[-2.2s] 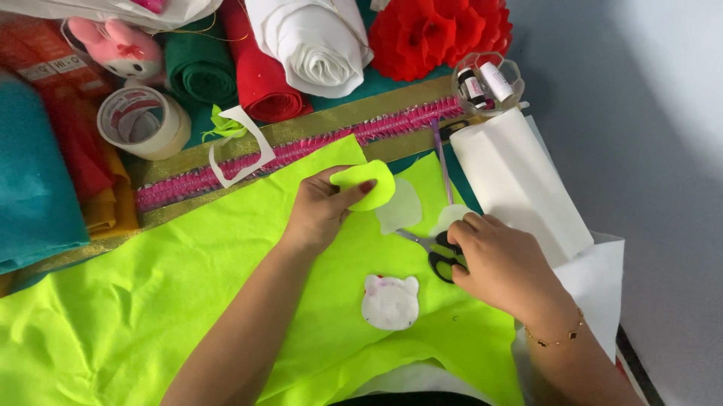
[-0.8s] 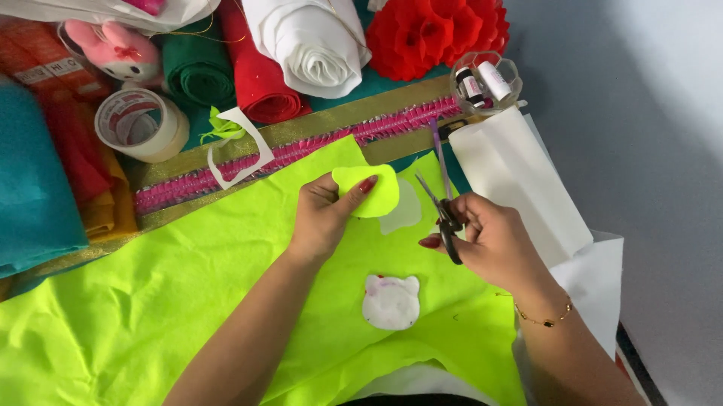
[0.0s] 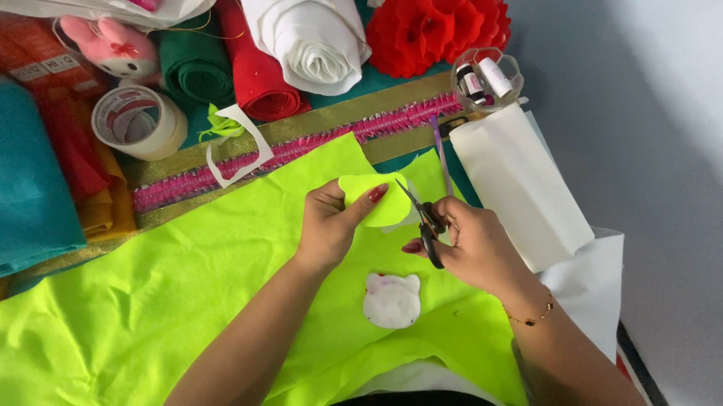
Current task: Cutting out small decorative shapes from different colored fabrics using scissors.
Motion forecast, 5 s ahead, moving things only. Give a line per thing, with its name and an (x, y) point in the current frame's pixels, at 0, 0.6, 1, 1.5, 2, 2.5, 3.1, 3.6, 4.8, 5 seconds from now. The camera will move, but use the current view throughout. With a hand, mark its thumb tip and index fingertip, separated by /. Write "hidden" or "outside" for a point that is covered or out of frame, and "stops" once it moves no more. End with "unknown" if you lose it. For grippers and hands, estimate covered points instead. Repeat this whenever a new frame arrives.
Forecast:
left hand: (385, 188)/(384, 191) (386, 191)/(384, 193) (384, 189)/(382, 192) (384, 191)/(383, 192) (383, 191)/(382, 189) (383, 192)/(381, 193) (380, 193)/(379, 194) (375, 191)/(376, 193) (362, 193)/(365, 191) (367, 192)/(370, 189)

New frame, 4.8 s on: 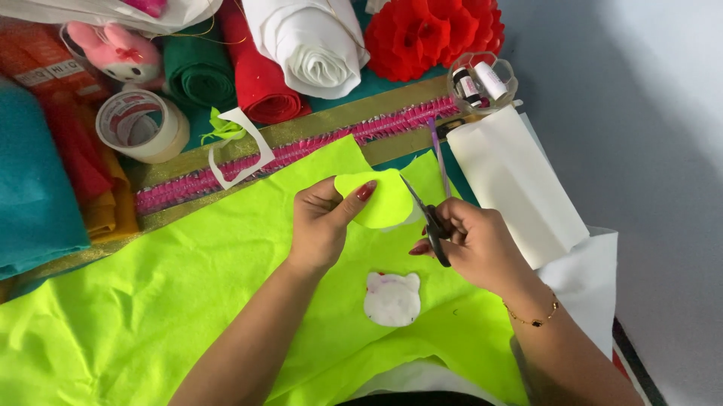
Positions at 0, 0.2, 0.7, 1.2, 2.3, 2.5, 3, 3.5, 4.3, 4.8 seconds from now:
black-handled scissors: (429, 221) (430, 220) (429, 220) (432, 216) (554, 168) (516, 189) (414, 277) (405, 268) stops
neon green fabric cutout: (377, 198) (379, 198) (373, 198) (386, 199) (368, 180) (370, 181) (370, 170) (374, 176) (368, 182) (357, 184)
left hand: (360, 195)/(363, 193) (366, 193)/(369, 191) (360, 190)/(364, 189) (366, 201)/(367, 201) (359, 183)/(340, 202) (361, 180)/(355, 178) (367, 187)/(331, 143) (359, 191)/(345, 143) (333, 174)/(343, 150) (338, 174)/(353, 164)
right hand: (411, 250)/(430, 239) (410, 247)/(429, 237) (408, 247)/(426, 238) (409, 240)/(427, 234) (535, 196)/(534, 188) (501, 212)/(505, 211) (441, 291)/(426, 274) (420, 195)/(423, 181) (676, 127)/(660, 166) (452, 221)/(433, 205)

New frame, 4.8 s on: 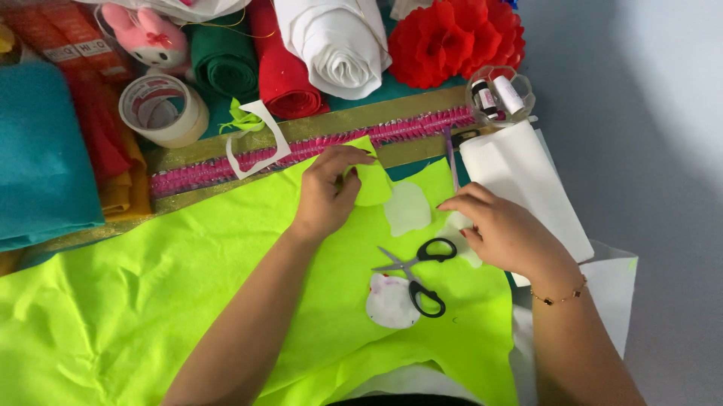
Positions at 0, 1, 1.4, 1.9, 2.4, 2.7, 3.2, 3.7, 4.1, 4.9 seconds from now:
neon green fabric cutout: (372, 184) (369, 161) (363, 181) (363, 159) (382, 160) (400, 166) (390, 167) (380, 169) stops
thin white fabric cutout: (407, 208) (407, 208) (407, 208) (428, 187) (444, 172) (404, 191) (399, 190) (386, 199) (402, 166) (403, 175)
thin white fabric cutout: (462, 237) (462, 237) (462, 237) (462, 237) (462, 237) (465, 236) (468, 235) (421, 180) (405, 187) (402, 196)
left hand: (354, 173)/(370, 164) (347, 156)/(344, 145) (340, 165)/(357, 155) (351, 160)/(353, 136) (364, 177)/(376, 168) (386, 189)/(395, 188) (386, 186)/(382, 185) (383, 176)/(386, 184) (377, 173)/(380, 193) (389, 191)/(382, 186)
right hand: (462, 228)/(444, 212) (410, 282)/(405, 285) (440, 208)/(434, 179) (443, 185)/(443, 181) (446, 181)/(456, 175) (410, 205)/(420, 193) (470, 231)/(463, 221) (426, 200)/(437, 169) (418, 202)/(428, 172) (423, 184)/(424, 195)

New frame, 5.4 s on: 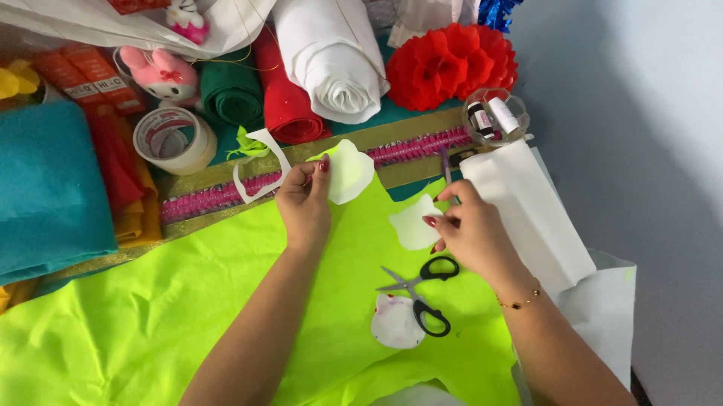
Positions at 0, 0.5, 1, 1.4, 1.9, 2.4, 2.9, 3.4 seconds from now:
neon green fabric cutout: (328, 156) (374, 179) (330, 153) (349, 161) (366, 172) (385, 181) (357, 148) (385, 134)
thin white fabric cutout: (348, 171) (388, 202) (354, 174) (369, 186) (379, 202) hidden hidden hidden
white cat-face felt piece: (398, 321) (398, 321) (398, 321) (398, 321) (380, 322) (392, 214) (384, 161) (407, 143)
purple pen: (446, 169) (446, 174) (459, 163) (385, 290) (396, 297) (460, 187) (467, 235) (564, 190)
left hand: (325, 164)/(330, 168) (370, 199)/(355, 171) (344, 177)/(336, 157) (356, 182)/(357, 169) (376, 193)/(376, 177) (391, 212)/(387, 176) (368, 191)/(374, 158) (391, 154)/(394, 133)
right hand: (435, 221)/(439, 201) (454, 201)/(454, 186) (467, 199)/(471, 162) (407, 282)/(391, 287) (387, 293)/(379, 296) (422, 193)/(429, 200) (463, 238)/(471, 228) (517, 185)/(513, 190)

